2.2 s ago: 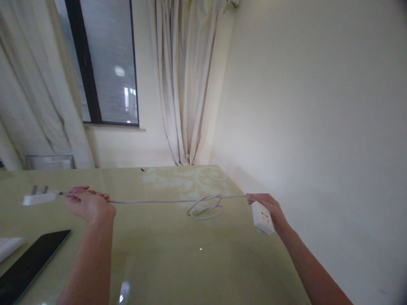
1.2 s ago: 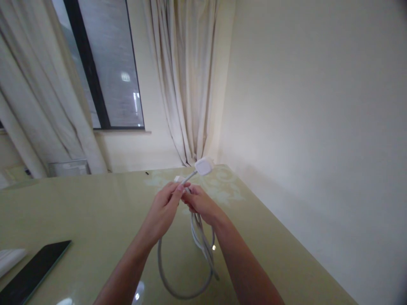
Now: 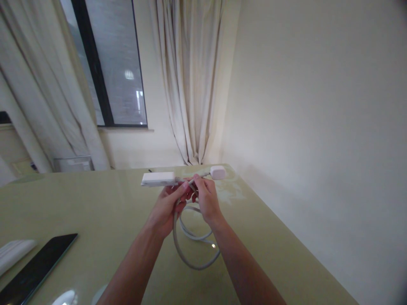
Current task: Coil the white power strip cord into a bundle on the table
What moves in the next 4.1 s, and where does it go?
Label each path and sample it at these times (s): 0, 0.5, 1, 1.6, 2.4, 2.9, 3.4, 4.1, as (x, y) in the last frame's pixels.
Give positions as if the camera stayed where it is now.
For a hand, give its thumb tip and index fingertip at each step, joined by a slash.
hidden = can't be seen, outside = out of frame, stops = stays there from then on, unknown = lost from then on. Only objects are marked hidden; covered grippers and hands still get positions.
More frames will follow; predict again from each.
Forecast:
white power strip with cord: (188, 210) (182, 208) (175, 210) (163, 220) (172, 215) (199, 238) (198, 220) (199, 196)
left hand: (190, 183)/(189, 183) (184, 179)/(178, 194) (184, 176)/(179, 184) (162, 173)/(163, 180) (171, 178)/(168, 181) (135, 183)/(129, 185) (153, 174)/(150, 166) (192, 192)/(190, 191)
right hand: (194, 174)/(185, 187) (191, 175)/(191, 173) (184, 192)/(176, 179) (167, 215)/(169, 211) (183, 212)/(177, 211) (233, 297)/(235, 288) (215, 186)/(213, 194) (217, 166)/(212, 173)

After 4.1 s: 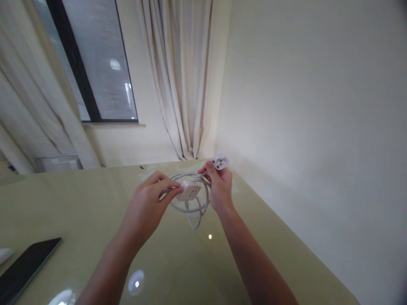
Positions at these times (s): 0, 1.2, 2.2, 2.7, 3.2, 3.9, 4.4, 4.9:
white power strip with cord: (191, 193) (187, 216) (177, 199) (167, 204) (175, 189) (172, 214) (170, 197) (164, 205)
left hand: (183, 190)/(182, 188) (189, 200)/(186, 192) (178, 185)/(178, 187) (157, 177)/(146, 178) (135, 178)/(133, 181) (173, 185)/(173, 174) (142, 178)/(142, 181) (139, 170)/(141, 175)
right hand: (209, 160)/(205, 169) (198, 183)/(194, 195) (199, 178)/(193, 187) (217, 167)/(210, 191) (341, 149)/(293, 182) (205, 163)/(203, 177) (237, 157)/(230, 159) (227, 157)/(221, 160)

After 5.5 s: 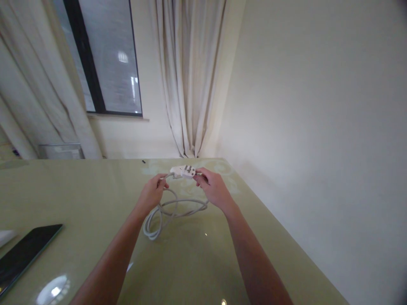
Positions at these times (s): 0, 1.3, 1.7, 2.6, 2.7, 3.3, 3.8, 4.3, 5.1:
white power strip with cord: (174, 203) (161, 200) (128, 198) (126, 201) (126, 201) (126, 201) (126, 201) (126, 200) (168, 219)
left hand: (165, 180)/(168, 176) (183, 209)/(180, 191) (147, 209)/(151, 194) (177, 221)/(183, 222) (176, 221)/(184, 220) (177, 223)/(184, 221) (177, 227)/(183, 217) (138, 213)/(140, 210) (160, 197)/(156, 205)
right hand: (195, 176)/(191, 174) (201, 189)/(197, 186) (179, 216)/(179, 215) (181, 230)/(170, 225) (181, 231)/(169, 224) (181, 230)/(170, 226) (181, 229)/(172, 225) (185, 220)/(175, 211) (194, 206)/(191, 203)

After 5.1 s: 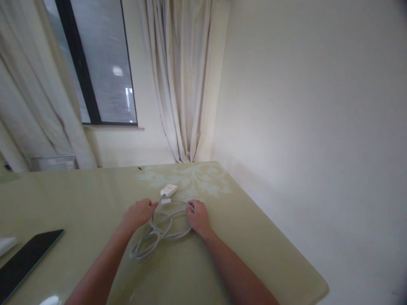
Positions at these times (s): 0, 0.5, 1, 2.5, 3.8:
white power strip with cord: (164, 219) (173, 209) (170, 193) (182, 189) (176, 192)
left hand: (157, 200)/(153, 207) (170, 189)/(171, 192) (152, 178)/(153, 180) (199, 203)/(193, 206) (166, 182)/(170, 186)
right hand: (189, 206)/(187, 204) (191, 191)/(191, 196) (204, 159)/(202, 160) (228, 156)/(219, 176) (184, 170)/(189, 170)

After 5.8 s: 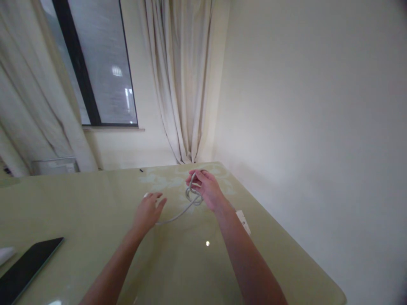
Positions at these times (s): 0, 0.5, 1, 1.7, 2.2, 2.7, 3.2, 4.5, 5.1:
white power strip with cord: (194, 198) (184, 188) (187, 199) (190, 189) (183, 194) (183, 202) (187, 197) (189, 210) (183, 217)
left hand: (164, 201)/(162, 196) (177, 197)/(173, 197) (170, 191)/(173, 189) (180, 193)/(175, 187) (168, 189)/(168, 189) (176, 187)/(180, 188) (171, 185)/(172, 186) (159, 193)/(164, 191) (158, 206)/(159, 199)
right hand: (196, 169)/(192, 173) (199, 170)/(203, 185) (189, 187)/(186, 173) (195, 175)/(196, 174) (191, 182)/(188, 176) (188, 180)/(186, 175) (206, 170)/(203, 169) (230, 157)/(227, 161) (230, 158)/(223, 159)

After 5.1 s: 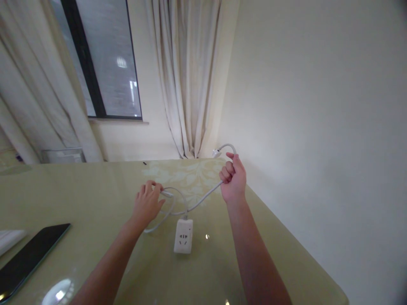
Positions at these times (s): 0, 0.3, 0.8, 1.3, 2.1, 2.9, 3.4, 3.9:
white power strip with cord: (185, 211) (186, 211) (184, 208) (171, 198) (166, 196) (174, 198) (171, 193) (163, 190)
left hand: (161, 199)/(162, 192) (173, 199)/(175, 193) (192, 209)/(189, 212) (159, 184)/(163, 180) (163, 185)/(162, 193) (168, 176)/(165, 183) (167, 172)/(165, 181) (158, 169)/(156, 179)
right hand: (236, 153)/(228, 155) (239, 155)/(230, 157) (241, 157)/(233, 162) (232, 161)/(228, 173) (236, 164)/(229, 182) (226, 168)/(218, 185) (183, 182)/(186, 200) (173, 183)/(175, 201)

